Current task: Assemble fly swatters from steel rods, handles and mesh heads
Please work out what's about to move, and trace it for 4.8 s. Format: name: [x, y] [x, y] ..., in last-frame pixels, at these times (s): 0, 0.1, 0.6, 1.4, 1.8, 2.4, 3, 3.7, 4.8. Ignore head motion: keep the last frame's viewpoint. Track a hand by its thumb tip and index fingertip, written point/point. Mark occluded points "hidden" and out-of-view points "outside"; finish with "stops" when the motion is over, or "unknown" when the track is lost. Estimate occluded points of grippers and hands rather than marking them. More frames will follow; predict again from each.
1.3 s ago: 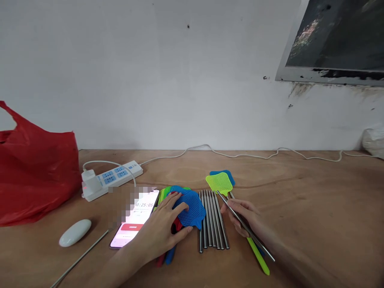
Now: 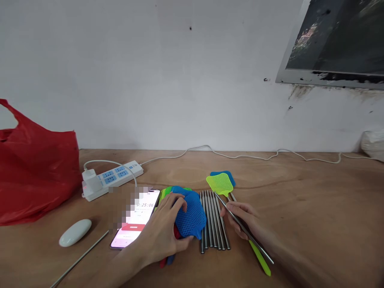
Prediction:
steel rod: [245, 230] [245, 230] [244, 247] [246, 242] [244, 248] [243, 249] [243, 256] [248, 261] [247, 240]
blue mesh swatter head: [191, 214] [191, 211] [188, 206] [190, 200] [189, 202] [190, 200] [187, 208] [191, 209] [216, 178]
red mesh swatter head: [177, 230] [177, 230] [177, 230] [177, 230] [177, 230] [177, 230] hidden hidden [191, 213]
left hand: [188, 236]/[187, 215] [190, 231]/[186, 211] [192, 220]/[184, 199] [189, 213]/[185, 203] [184, 209]/[184, 204] [190, 221]/[190, 214] [182, 197]/[181, 189] [184, 197]/[186, 195] [190, 220]/[191, 216]
right hand: [225, 201]/[221, 217] [225, 203]/[221, 218] [218, 226]/[216, 249] [219, 218]/[217, 238] [217, 221]/[213, 243] [216, 220]/[211, 241] [215, 228]/[210, 250] [217, 231]/[219, 256] [229, 206]/[223, 214]

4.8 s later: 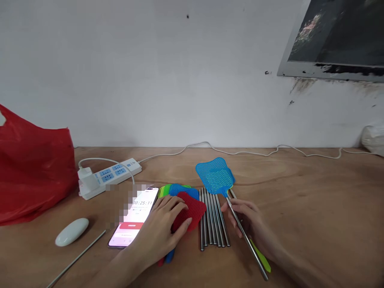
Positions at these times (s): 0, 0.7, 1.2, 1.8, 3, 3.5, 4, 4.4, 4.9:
steel rod: [247, 238] [241, 226] [241, 231] [242, 233] [243, 233] [240, 227] [228, 210] [223, 211] [218, 214]
blue mesh swatter head: [215, 175] [227, 168] [221, 171] [220, 171] [221, 170] [236, 170] [257, 174] [260, 175] [252, 186]
blue plastic handle: [170, 255] [170, 255] [170, 255] [170, 255] [181, 231] [191, 243] [194, 244] [194, 241] [195, 234]
red mesh swatter head: [190, 210] [190, 211] [190, 212] [197, 212] [188, 197] stops
left hand: [189, 218]/[190, 214] [188, 218]/[191, 208] [183, 215]/[172, 225] [190, 225]/[183, 226] [185, 234]/[172, 242] [189, 246]/[180, 256] [193, 246]/[192, 250] [192, 244]/[192, 246] [195, 237]/[195, 240]
right hand: [228, 203]/[222, 211] [228, 198]/[224, 200] [225, 199]/[222, 198] [226, 201]/[221, 198] [226, 200]/[222, 200] [235, 191]/[229, 196] [238, 188]/[235, 192] [238, 189]/[235, 192] [227, 203]/[225, 206]

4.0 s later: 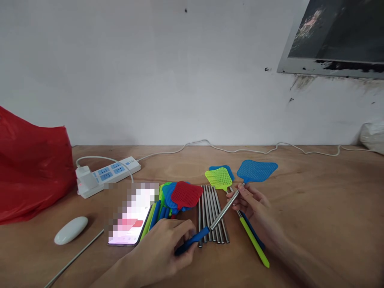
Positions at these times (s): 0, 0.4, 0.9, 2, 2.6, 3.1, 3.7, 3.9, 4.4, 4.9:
steel rod: [227, 207] [222, 208] [217, 211] [234, 206] [230, 205] hidden hidden hidden hidden hidden
blue mesh swatter head: [256, 171] [259, 172] [251, 183] [221, 170] [215, 176] stops
blue plastic handle: [193, 241] [193, 238] [194, 231] [243, 241] [245, 243] [245, 250] stops
steel rod: [221, 215] [221, 215] [221, 215] [221, 215] [221, 215] [222, 216] [229, 223] [230, 222] [236, 206] [226, 223]
left hand: [192, 243]/[191, 247] [191, 240]/[191, 243] [194, 234]/[194, 236] [191, 231]/[187, 244] [185, 214]/[188, 198] [186, 216]/[188, 198] [186, 219]/[190, 201] [186, 216]/[190, 204] [191, 224]/[198, 216] [198, 230]/[203, 224]
right hand: [237, 186]/[234, 189] [237, 186]/[234, 189] [226, 200]/[224, 203] [229, 199]/[226, 185] [228, 202]/[223, 195] [224, 210]/[219, 209] [228, 218]/[224, 215] [227, 217]/[228, 217] [243, 186]/[230, 201] [231, 194]/[230, 215]

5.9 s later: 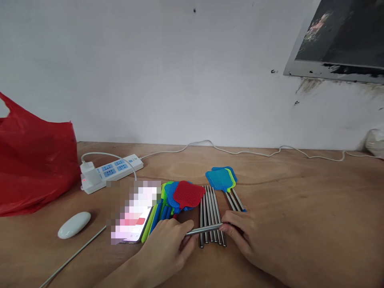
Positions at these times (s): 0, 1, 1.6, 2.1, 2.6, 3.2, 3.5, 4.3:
steel rod: [210, 228] [211, 219] [214, 237] [216, 218] [210, 234] [202, 238] [201, 241] [202, 248]
left hand: [193, 236]/[184, 247] [184, 228]/[174, 241] [207, 243]/[204, 258] [199, 228]/[196, 245] [204, 240]/[201, 253] [195, 246]/[192, 254] [187, 252]/[185, 260] [194, 255]/[187, 268]
right hand: [221, 224]/[227, 236] [234, 211]/[235, 224] [218, 234]/[220, 247] [244, 204]/[239, 211] [215, 232]/[218, 242] [220, 238]/[225, 250] [228, 238]/[229, 255] [220, 247]/[225, 260]

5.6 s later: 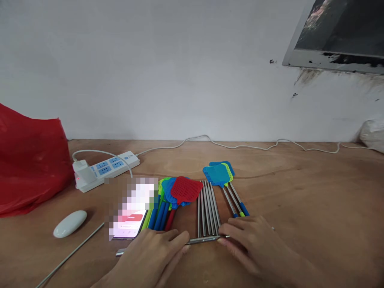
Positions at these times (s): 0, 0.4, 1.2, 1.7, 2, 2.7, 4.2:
steel rod: [198, 241] [198, 228] [202, 232] [207, 238] [217, 216] [223, 219] [241, 214]
red mesh swatter head: [187, 190] [187, 190] [187, 190] [187, 190] [187, 190] [188, 194] [183, 206]
left hand: [184, 246]/[177, 259] [170, 234]/[164, 243] [182, 237]/[174, 251] [189, 241]/[183, 255] [194, 234]/[195, 242] [182, 217]/[188, 202] [171, 214]/[187, 209]
right hand: [222, 237]/[226, 244] [247, 221]/[241, 225] [241, 228]/[238, 241] [236, 235]/[232, 251] [239, 196]/[230, 204] [225, 185]/[220, 196] [225, 192]/[222, 196]

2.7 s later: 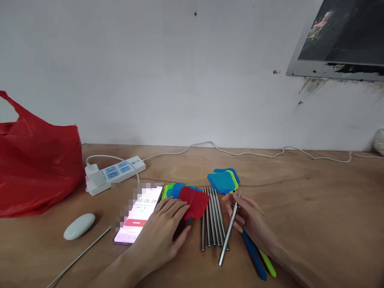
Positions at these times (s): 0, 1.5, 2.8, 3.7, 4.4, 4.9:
steel rod: [230, 228] [248, 224] [243, 224] [250, 247] [256, 252] [246, 231]
red mesh swatter head: [193, 201] [189, 213] [182, 209] [185, 217] [190, 196] [213, 167]
left hand: [187, 224]/[194, 209] [177, 221]/[193, 216] [177, 217]/[193, 210] [175, 225]/[194, 221] [180, 213]/[186, 196] [182, 221]/[169, 237]
right hand: [232, 193]/[226, 204] [231, 200]/[228, 204] [233, 216]/[229, 223] [232, 231]/[220, 248] [237, 240]/[223, 239] [247, 212]/[226, 207]

